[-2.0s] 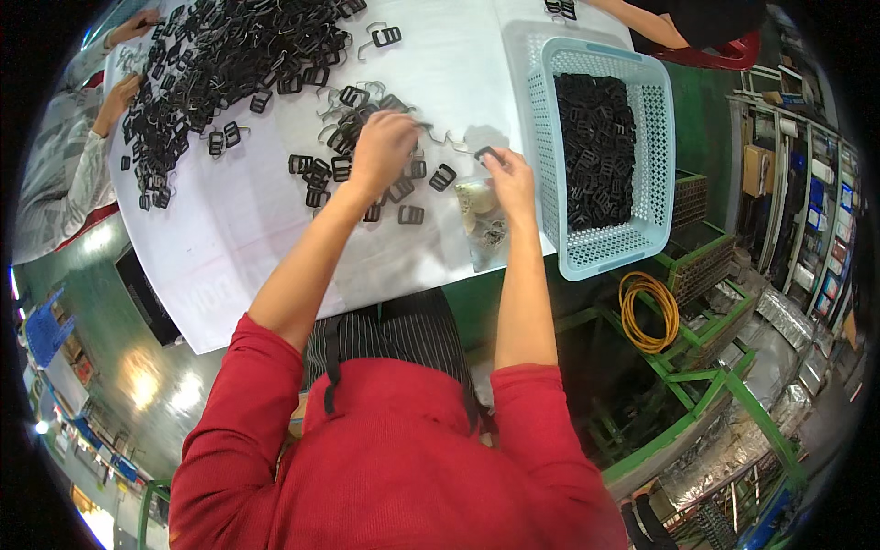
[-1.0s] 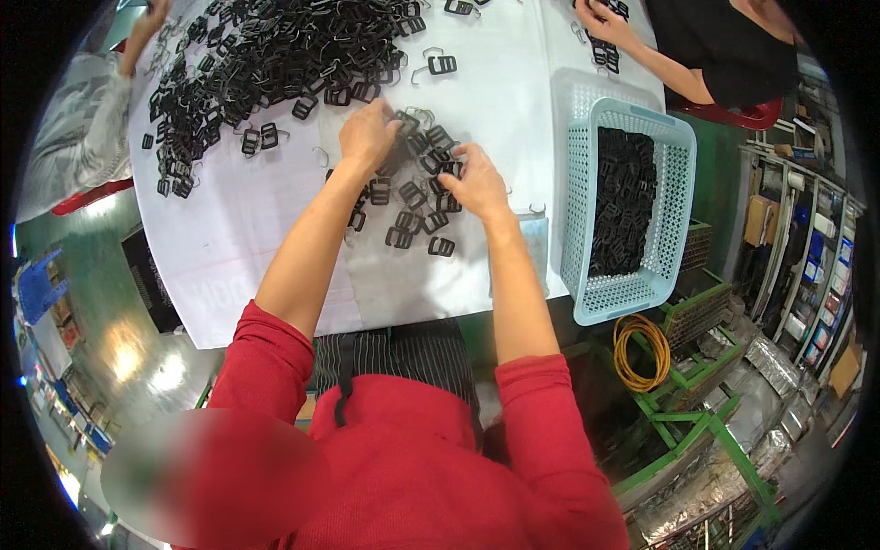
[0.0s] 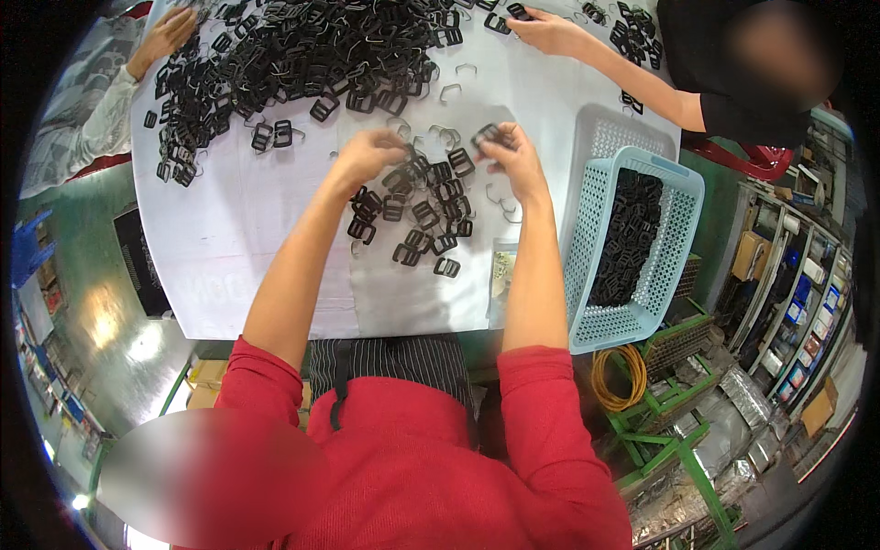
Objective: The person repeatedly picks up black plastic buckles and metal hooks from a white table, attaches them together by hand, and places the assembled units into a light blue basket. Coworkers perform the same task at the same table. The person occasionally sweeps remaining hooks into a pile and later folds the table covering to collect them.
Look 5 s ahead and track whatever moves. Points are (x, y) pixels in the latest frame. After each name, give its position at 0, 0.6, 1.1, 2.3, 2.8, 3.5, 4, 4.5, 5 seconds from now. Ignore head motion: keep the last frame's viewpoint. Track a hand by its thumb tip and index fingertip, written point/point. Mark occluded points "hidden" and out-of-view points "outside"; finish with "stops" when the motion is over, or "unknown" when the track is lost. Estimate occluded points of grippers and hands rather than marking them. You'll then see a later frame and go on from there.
black plastic buckle: (487, 136) (532, 200) hidden hidden hidden hidden hidden hidden hidden
left hand: (405, 153)/(404, 148) (409, 150)/(413, 153) (493, 193)/(495, 202) (356, 224)/(354, 217) (358, 186)/(343, 181) (369, 186)/(362, 172) (338, 182)/(340, 181) (627, 238)/(614, 212) (395, 173)/(389, 148)
right hand: (480, 143)/(483, 136) (517, 199)/(528, 195) (514, 224)/(510, 211) (465, 213)/(462, 211) (388, 204)/(401, 193) (393, 231)/(401, 212) (399, 243)/(412, 228) (657, 270)/(667, 273) (436, 173)/(444, 155)

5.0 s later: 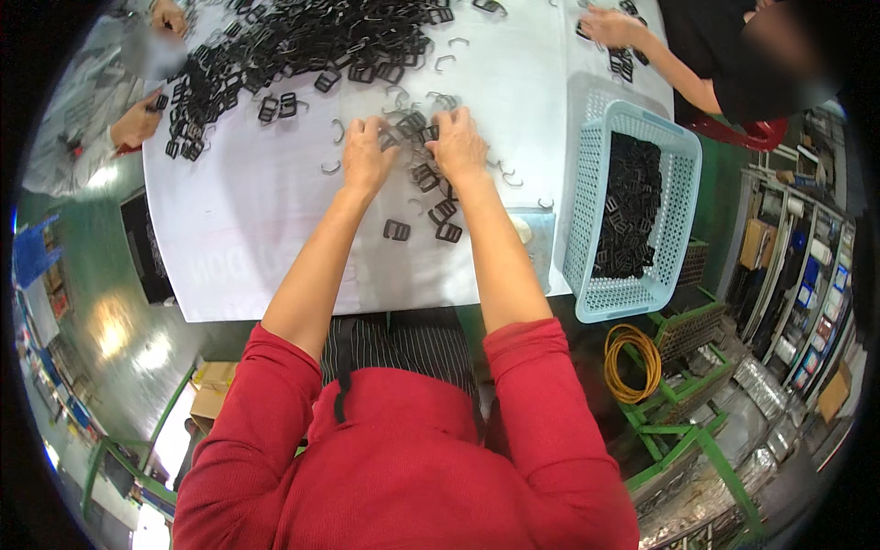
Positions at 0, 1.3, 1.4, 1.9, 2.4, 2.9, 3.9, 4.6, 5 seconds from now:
black plastic buckle: (396, 230) (396, 230) (396, 230) (396, 230) (396, 230) (396, 230) (396, 230) (443, 206) hidden
black plastic buckle: (448, 232) (448, 232) (448, 232) (448, 232) (448, 232) (448, 232) (448, 232) (479, 236) hidden
left hand: (391, 145)/(384, 121) (423, 198)/(421, 175) (416, 188)/(416, 171) (378, 183)/(355, 160) (405, 177)/(391, 164) (628, 203)/(628, 169) (385, 195)/(386, 188) (448, 217)/(438, 209) (574, 181)/(586, 167)
right hand: (431, 143)/(438, 125) (476, 170)/(497, 167) (461, 173)/(485, 161) (462, 179)/(468, 172) (430, 157)/(447, 147) (642, 226)/(652, 231) (485, 198)/(494, 188) (460, 235)/(473, 228) (641, 265)/(659, 262)

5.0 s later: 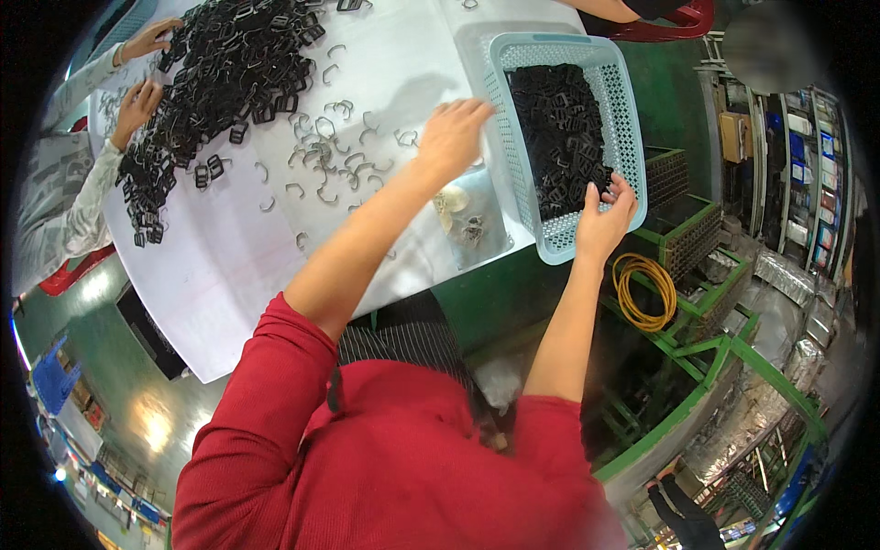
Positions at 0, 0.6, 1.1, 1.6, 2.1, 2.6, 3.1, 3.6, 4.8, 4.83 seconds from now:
pile of metal hooks: (326, 148) (326, 148) (334, 146) (295, 211) (283, 219) (192, 283) (191, 282) hidden hidden hidden
left hand: (490, 128)/(499, 110) (397, 263)/(405, 220) (380, 70)/(359, 44) (342, 268)/(346, 244) (315, 174)/(299, 144) (345, 239)/(337, 208) (200, 246)/(184, 230) (195, 285)/(180, 274) (268, 87)/(264, 82) (271, 92)/(269, 86)
right hand: (593, 187)/(613, 177) (481, 206)/(485, 188) (457, 196)/(452, 180) (320, 123)/(326, 90) (286, 209)/(275, 192) (329, 168)/(321, 152) (266, 222)/(258, 208) (245, 237)/(241, 228) (275, 75)/(282, 61) (279, 79)/(286, 64)

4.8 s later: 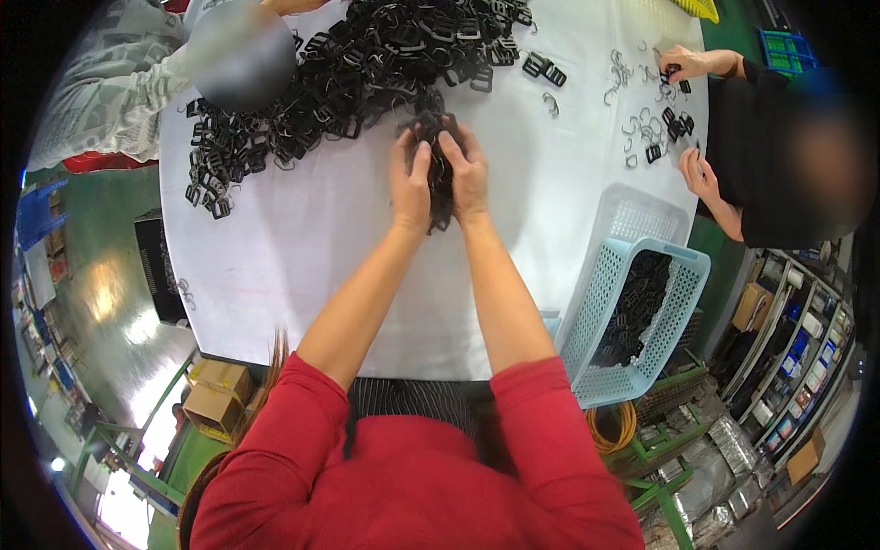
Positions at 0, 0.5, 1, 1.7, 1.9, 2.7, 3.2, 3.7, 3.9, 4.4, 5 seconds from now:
bunch of black buckles: (436, 154) (434, 263) stops
black plastic buckle: hidden (537, 254) (545, 281) hidden hidden hidden hidden hidden hidden hidden hidden
black plastic buckle: hidden (514, 145) (514, 145) (514, 145) (514, 145) (501, 163) hidden hidden hidden hidden hidden
left hand: (422, 145)/(419, 130) (334, 208)/(330, 201) (382, 254)/(373, 263) (457, 242)/(455, 235) (412, 176)/(408, 173) (433, 186)/(418, 174) (396, 219)/(394, 215) (584, 306)/(574, 288) (614, 318)/(609, 292) (340, 182)/(314, 171) (303, 214)/(307, 220)
right hand: (439, 140)/(448, 119) (525, 253)/(543, 234) (546, 280)/(553, 275) (522, 258)/(523, 248) (521, 170)/(523, 163) (497, 157)/(510, 141) (486, 236)/(498, 209) (604, 319)/(620, 308) (637, 333)/(651, 323) (382, 179)/(389, 152) (372, 205)/(383, 180)

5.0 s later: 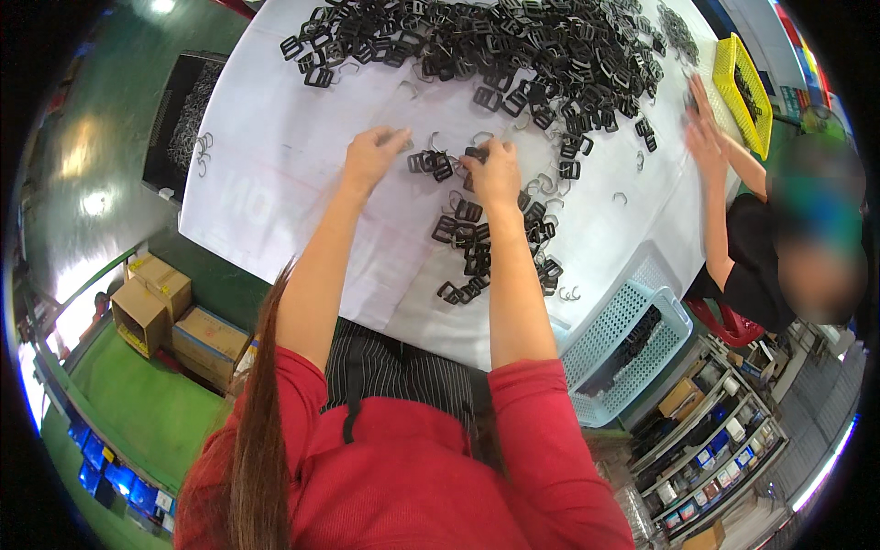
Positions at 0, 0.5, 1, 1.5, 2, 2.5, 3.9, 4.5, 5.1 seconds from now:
left hand: (409, 132)/(400, 142) (417, 163)/(403, 164) (400, 160)/(392, 166) (417, 188)/(411, 198) (625, 357)/(618, 347) (500, 207)/(487, 189) (507, 195)/(497, 186) (489, 207)/(475, 203) (467, 226)/(457, 212)
right hand: (466, 162)/(486, 146) (466, 178)/(481, 170) (478, 208)/(492, 199) (466, 218)/(483, 204) (619, 365)/(628, 358) (543, 229)/(555, 216) (538, 203)/(546, 208) (531, 218)/(540, 220) (565, 262)/(562, 255)

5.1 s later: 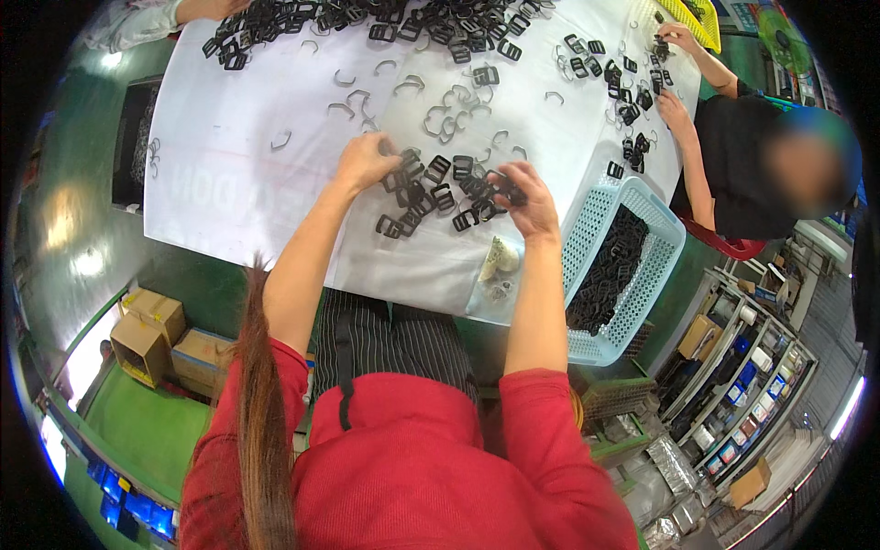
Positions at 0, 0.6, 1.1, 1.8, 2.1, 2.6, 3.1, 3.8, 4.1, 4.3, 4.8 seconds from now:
black plastic buckle: hidden hidden hidden hidden hidden hidden hidden (508, 160) (503, 161) (523, 167) (525, 210)
left hand: (400, 158)/(389, 149) (392, 193)/(386, 183) (398, 203)/(384, 198) (418, 194)/(398, 198) (438, 198)/(420, 195) (603, 264)/(598, 228) (455, 160)/(443, 145) (464, 185)/(456, 170) (458, 171)/(453, 175) (473, 209)/(454, 204) (466, 207)/(467, 204)
right hand: (507, 168)/(504, 165) (436, 173)/(441, 172) (408, 175)/(421, 162) (401, 179)/(414, 168) (443, 180)/(454, 176) (630, 288)/(650, 285) (499, 163)/(505, 157) (520, 161)/(527, 164) (504, 159)/(511, 156) (531, 168)/(535, 172) (535, 206)/(534, 212)

